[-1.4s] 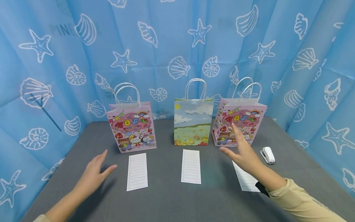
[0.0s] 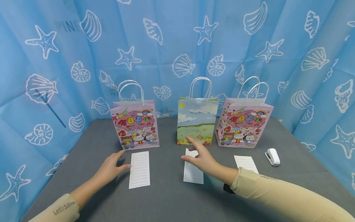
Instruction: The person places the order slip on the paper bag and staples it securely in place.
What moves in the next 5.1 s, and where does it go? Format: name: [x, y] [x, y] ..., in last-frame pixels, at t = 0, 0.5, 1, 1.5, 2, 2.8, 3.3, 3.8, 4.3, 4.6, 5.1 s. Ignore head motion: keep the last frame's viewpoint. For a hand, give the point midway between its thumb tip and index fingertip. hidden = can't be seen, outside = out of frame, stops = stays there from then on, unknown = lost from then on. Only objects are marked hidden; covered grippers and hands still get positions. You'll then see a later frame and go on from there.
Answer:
right hand: [187, 147] [174, 148] [164, 148] [156, 150] [150, 155] [149, 158] [149, 159] [149, 159] [149, 157] stops

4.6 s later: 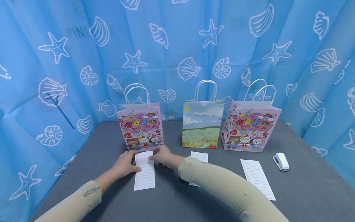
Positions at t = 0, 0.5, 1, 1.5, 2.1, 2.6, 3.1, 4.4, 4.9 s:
white lined order slip: [145, 170] [145, 169] [148, 164] [148, 159] [148, 150] [148, 145] [146, 138] [142, 127] [143, 127]
left hand: [143, 162] [143, 161] [140, 150] [140, 146] [141, 139] [139, 134] [138, 127] [133, 115] [130, 106]
right hand: [154, 156] [154, 157] [155, 149] [156, 144] [157, 137] [156, 131] [154, 125] [150, 114] [151, 113]

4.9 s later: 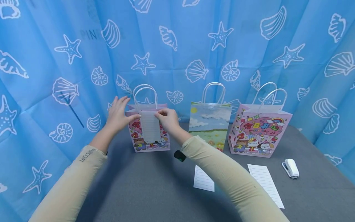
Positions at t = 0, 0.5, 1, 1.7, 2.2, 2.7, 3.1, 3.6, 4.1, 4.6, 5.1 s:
left hand: [138, 106] [145, 110] [146, 112] [149, 109] stops
right hand: [158, 114] [158, 113] [164, 104] [162, 108] [163, 107] [164, 107] [163, 107] [172, 101] [194, 103] [217, 105] [232, 106]

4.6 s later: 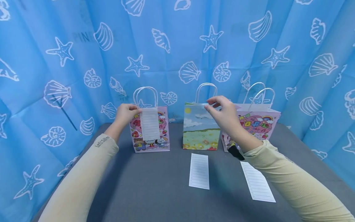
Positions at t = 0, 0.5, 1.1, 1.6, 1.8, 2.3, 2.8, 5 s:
right hand: [209, 104] [223, 105] [237, 106] [253, 105] [258, 106] [269, 114] [278, 123] unknown

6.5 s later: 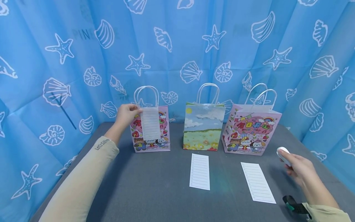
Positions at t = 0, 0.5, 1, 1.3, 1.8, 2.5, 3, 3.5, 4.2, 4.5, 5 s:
small white stapler: [285, 156] [275, 152] [264, 148] [257, 145] [246, 138] [233, 135] [225, 130] [217, 127] [206, 122] [200, 120] [190, 115]
right hand: [286, 154] [276, 149] [266, 147] [260, 145] [249, 136] [237, 130] [229, 124] [221, 123] [206, 121] [202, 119] [193, 115]

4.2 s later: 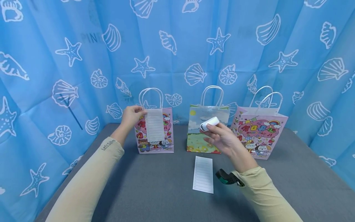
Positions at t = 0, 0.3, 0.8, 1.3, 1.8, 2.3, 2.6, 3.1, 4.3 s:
small white stapler: [210, 124] [204, 122] [194, 117] [181, 111] [170, 110] [160, 107] [154, 105] [151, 108] [149, 110]
right hand: [210, 123] [206, 121] [197, 117] [183, 112] [172, 111] [161, 108] [155, 106] [153, 109] [152, 113]

